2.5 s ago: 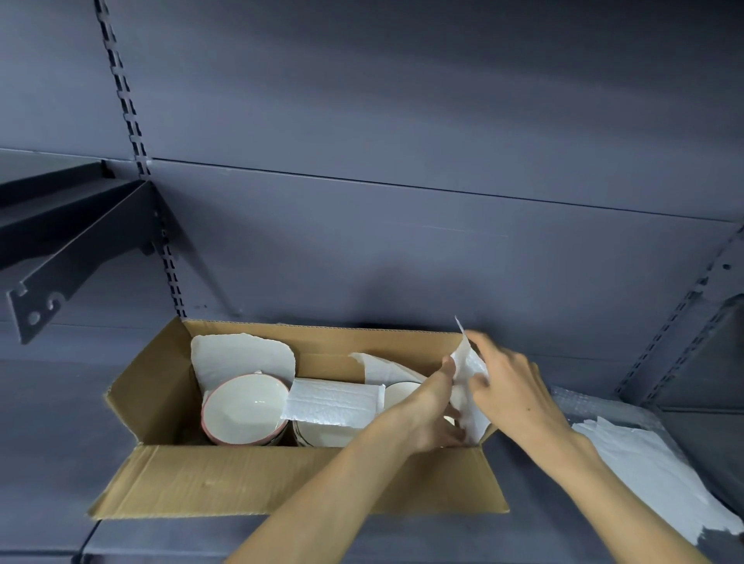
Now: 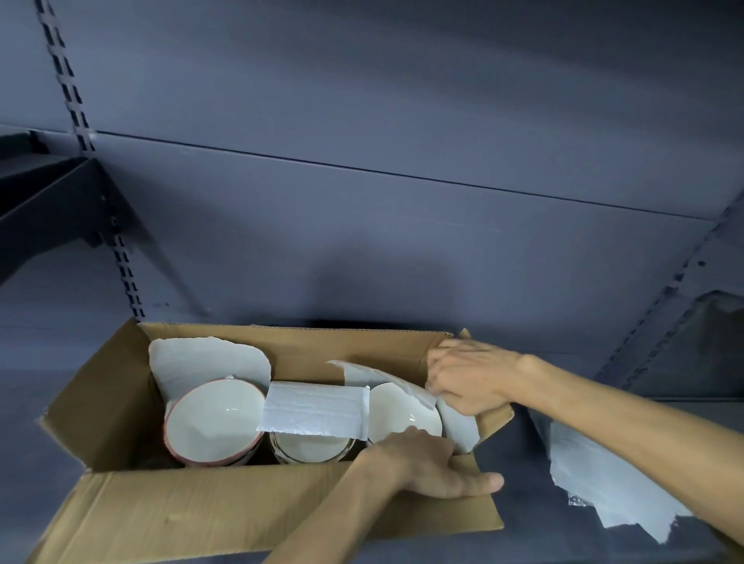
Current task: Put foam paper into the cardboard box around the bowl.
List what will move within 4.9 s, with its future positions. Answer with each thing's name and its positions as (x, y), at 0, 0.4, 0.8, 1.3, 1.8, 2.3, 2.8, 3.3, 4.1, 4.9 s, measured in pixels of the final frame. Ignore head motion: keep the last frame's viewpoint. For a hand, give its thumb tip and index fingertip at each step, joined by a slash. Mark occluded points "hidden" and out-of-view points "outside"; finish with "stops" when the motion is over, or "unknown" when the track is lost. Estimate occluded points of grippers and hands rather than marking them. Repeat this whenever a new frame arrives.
white foam sheet: hidden (457, 417) (447, 400) stops
white foam sheet: (610, 477) (610, 477) (610, 477) (610, 477) (641, 475) (646, 427) (490, 347) (101, 349) (98, 372) (132, 398)
left hand: (504, 480)/(454, 464) (494, 474)/(449, 472) (431, 415)/(431, 425) (421, 413)/(420, 366) (425, 391)/(428, 354) (453, 360)/(473, 320) (488, 326)/(491, 287) (39, 369)/(29, 391) (74, 438)/(69, 441) (94, 435)/(80, 462)

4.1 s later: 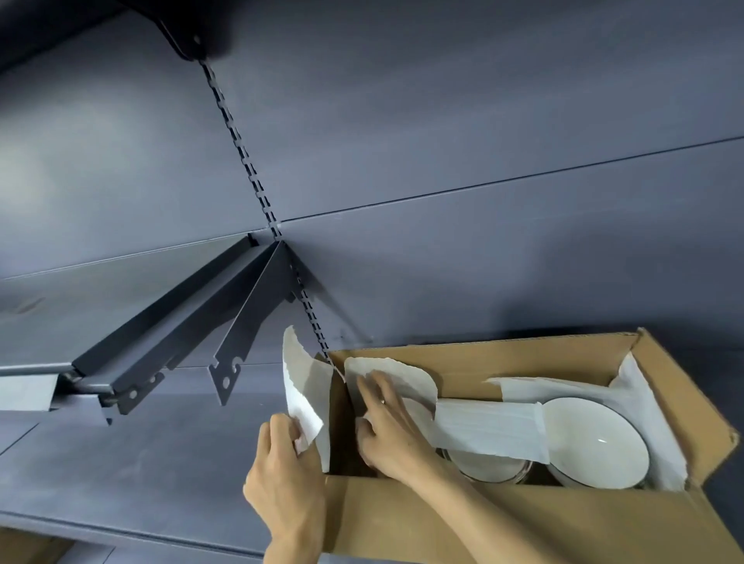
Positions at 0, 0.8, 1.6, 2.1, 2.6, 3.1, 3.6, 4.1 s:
white foam sheet: (307, 395) (330, 415) (334, 426) (334, 418) stops
red-rimmed white bowl: (413, 424) (413, 424) (413, 424) (413, 424) (413, 424) (393, 433) stops
left hand: (301, 445)/(299, 447) (312, 444)/(308, 463) (311, 453)/(314, 469) (311, 444)/(309, 470) (381, 430)/(385, 408) (363, 444)/(362, 413) (357, 440)/(359, 414) (349, 440)/(357, 423)
right hand: (366, 420)/(358, 376) (366, 427)/(345, 384) (369, 440)/(358, 434) (463, 404)/(431, 408) (457, 445)/(444, 437) (422, 468)/(415, 407) (410, 457)/(416, 407) (413, 455)/(414, 405)

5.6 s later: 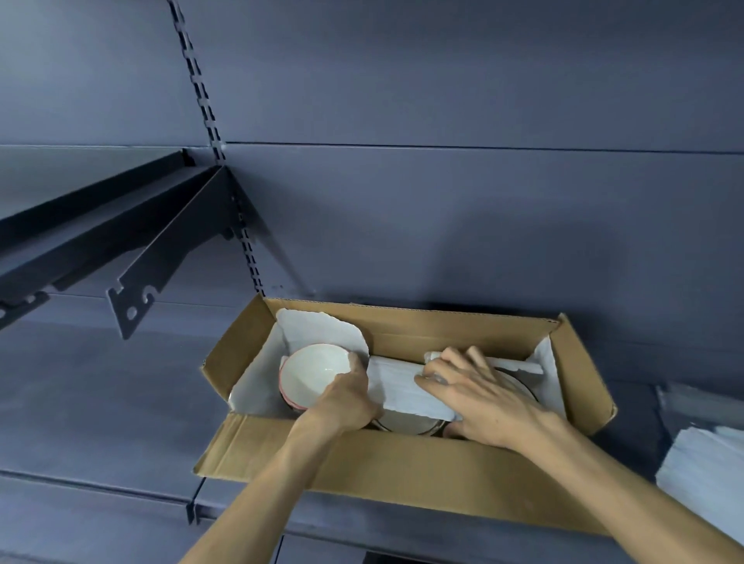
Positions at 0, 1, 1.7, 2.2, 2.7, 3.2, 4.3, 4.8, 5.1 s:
rounded white foam sheet: hidden hidden hidden hidden hidden outside outside outside (515, 299)
left hand: (378, 408)/(354, 354) (374, 371)/(368, 351) (460, 416)/(452, 407) (449, 409)/(452, 404) (453, 399)/(443, 393) (498, 362)/(498, 370) (739, 433)/(733, 372) (716, 375)/(698, 355) (504, 352)/(491, 311)
right hand: (439, 416)/(416, 377) (478, 398)/(461, 389) (540, 424)/(520, 427) (538, 424)/(546, 434) (532, 420)/(550, 435) (683, 334)/(675, 327) outside outside outside

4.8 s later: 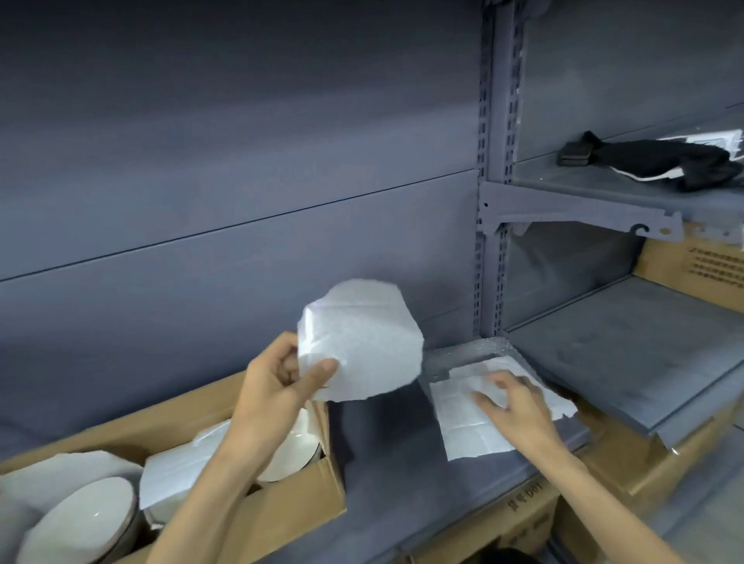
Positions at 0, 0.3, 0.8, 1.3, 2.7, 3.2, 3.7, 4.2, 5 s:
rounded white foam sheet: (360, 341) (217, 360) (118, 447) (61, 519) (94, 525) (99, 545) (100, 548) (102, 536) (87, 562)
rectangular white foam sheet: (474, 416) (467, 412) (369, 350) (142, 451) (179, 485) (155, 512) (152, 518) (157, 510) (148, 528)
left hand: (334, 363)/(327, 352) (207, 414)/(189, 383) (72, 495)/(74, 465) outside (1, 563)/outside outside outside outside outside/(21, 559)
right hand: (472, 393)/(482, 381) (479, 418)/(506, 387) (380, 352)/(380, 353) (180, 453)/(204, 425) (211, 489)/(238, 471) (192, 510)/(193, 503) (179, 508)/(207, 507) (201, 497)/(216, 507) (182, 511)/(224, 513)

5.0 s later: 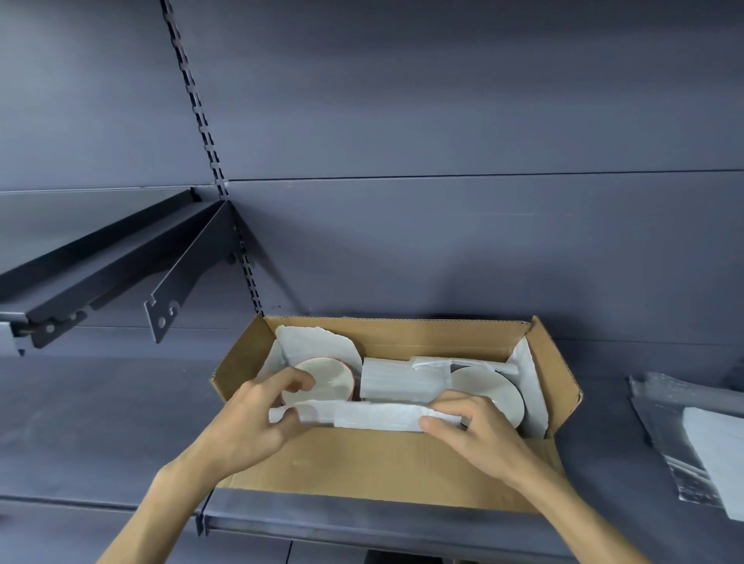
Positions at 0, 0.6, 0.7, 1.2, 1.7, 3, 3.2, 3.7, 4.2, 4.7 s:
rectangular white foam sheet: (393, 416) (432, 417) stops
torn white foam sheet: (718, 457) (718, 457) (718, 457) (718, 457) outside outside (730, 322) (591, 316) (510, 373) (499, 391)
left hand: (298, 414)/(311, 392) (399, 364)/(409, 368) (454, 352)/(467, 356) outside outside (617, 290)/(644, 301) (558, 305)/(575, 310) (458, 295)/(481, 328) (433, 365)/(397, 367) (430, 383)/(432, 379)
right hand: (421, 417)/(449, 436) (538, 381)/(524, 376) (638, 373)/(624, 371) outside outside (732, 477)/(726, 418) (697, 395)/outside (558, 340)/(566, 350) (514, 371)/(550, 366) (505, 388)/(528, 397)

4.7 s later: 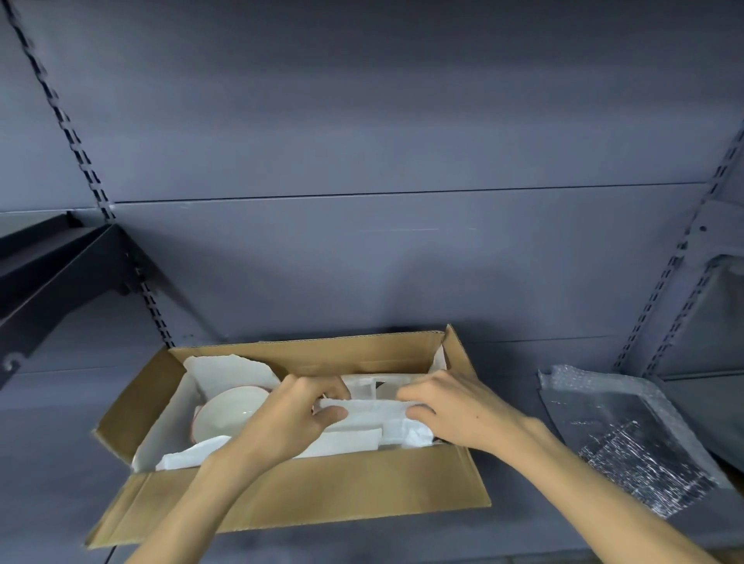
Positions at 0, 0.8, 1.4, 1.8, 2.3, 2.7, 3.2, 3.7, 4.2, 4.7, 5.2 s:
white foam sheet: (438, 363) (438, 363) (438, 363) (438, 363) (432, 377) (427, 388) (409, 403) (405, 401) (409, 407) stops
rounded white foam sheet: (193, 455) (193, 455) (193, 455) (193, 455) (193, 455) (193, 455) (193, 455) (193, 455) (193, 455) (210, 442) (193, 444)
rectangular white foam sheet: (339, 442) (339, 442) (339, 442) (339, 442) (339, 442) (339, 442) (339, 442) (339, 442) (339, 442) (301, 436) (329, 421)
torn white foam sheet: (378, 419) (385, 429) (385, 431) (377, 428) (376, 413) (376, 413) (335, 404) stops
left hand: (346, 405)/(347, 401) (364, 426)/(358, 418) (358, 427)/(343, 438) (364, 426)/(366, 400) (378, 407)/(376, 372) (372, 414)/(386, 394) (373, 417)/(382, 398) (258, 414)/(267, 384) (206, 442)/(211, 402) (200, 436)/(212, 413) (195, 443)/(199, 395)
right hand: (419, 401)/(436, 409) (416, 410)/(439, 415) (413, 406)/(435, 424) (406, 423)/(413, 421) (439, 380)/(423, 339) (438, 396)/(428, 355) (418, 417)/(401, 416) (406, 412)/(391, 410) (351, 401)/(330, 401) (320, 429)/(314, 407) (261, 438)/(245, 361)

